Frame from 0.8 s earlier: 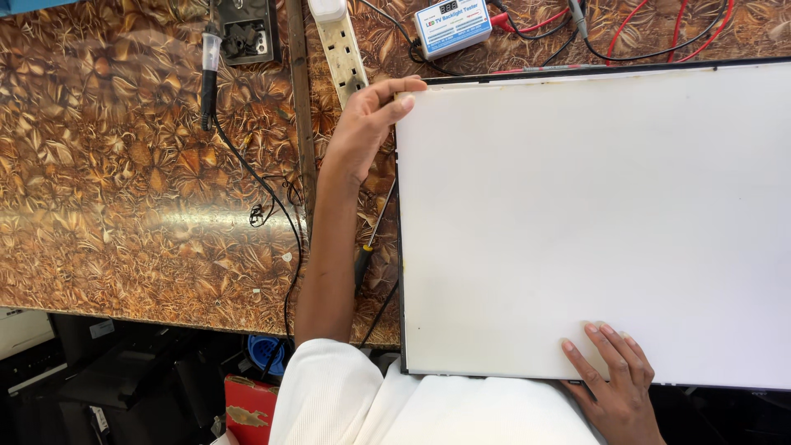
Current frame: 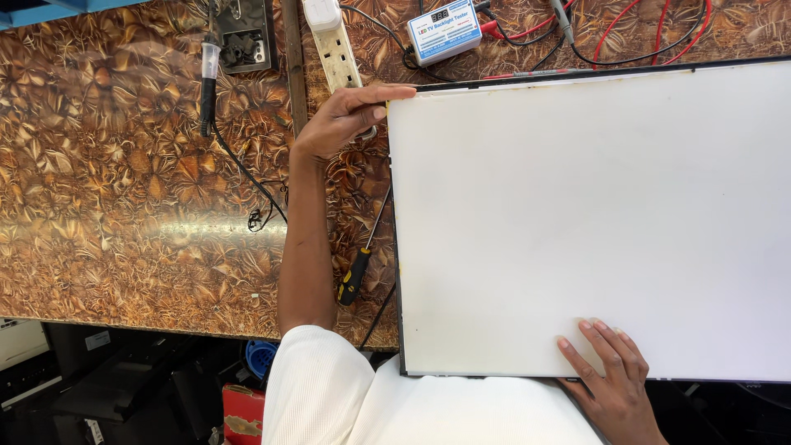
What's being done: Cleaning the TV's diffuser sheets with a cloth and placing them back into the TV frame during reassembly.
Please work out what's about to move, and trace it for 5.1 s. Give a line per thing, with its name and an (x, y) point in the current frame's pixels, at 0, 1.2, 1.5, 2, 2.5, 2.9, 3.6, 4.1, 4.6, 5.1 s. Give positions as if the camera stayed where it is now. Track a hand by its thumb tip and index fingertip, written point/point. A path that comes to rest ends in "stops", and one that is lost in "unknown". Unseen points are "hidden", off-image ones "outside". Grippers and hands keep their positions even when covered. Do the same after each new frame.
white diffuser sheet: (599, 225) (602, 225) (605, 225) (593, 220) (575, 206) (572, 201) (557, 188) (575, 196) (574, 205) (584, 212)
black TV frame with white backlight panel: (599, 225) (599, 225) (599, 225) (598, 220) (593, 214) (594, 214) (589, 213) (601, 215) stops
left hand: (387, 119)/(411, 102) (397, 98)/(394, 87) (399, 91)/(402, 69) (389, 93)/(412, 69) (405, 91)/(408, 62) (418, 84)/(424, 73) (414, 75)/(433, 81) (397, 97)/(408, 69) (393, 154)/(405, 117) (400, 163)/(411, 150)
right hand: (561, 383)/(564, 348) (558, 376)/(563, 344) (557, 375)/(561, 342) (494, 271)/(498, 237) (437, 121)/(443, 82) (439, 117)/(439, 84) (452, 106)/(448, 84) (474, 109)/(484, 83) (509, 200)/(512, 173) (513, 236)/(512, 211)

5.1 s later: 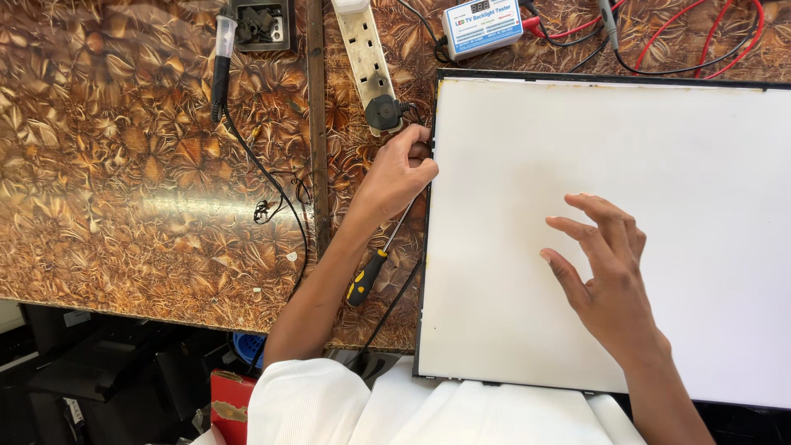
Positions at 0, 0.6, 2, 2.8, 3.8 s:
white diffuser sheet: (624, 237) (642, 246) (635, 354) (595, 321) (587, 368)
black TV frame with white backlight panel: (624, 237) (624, 237) (634, 338) (590, 332) (547, 415)
left hand: (431, 170)/(442, 155) (437, 165)/(431, 162) (427, 372)/(426, 375) (398, 338)/(407, 301) (393, 343)/(426, 331)
right hand: (549, 257)/(551, 232) (522, 294)/(517, 274) outside outside outside

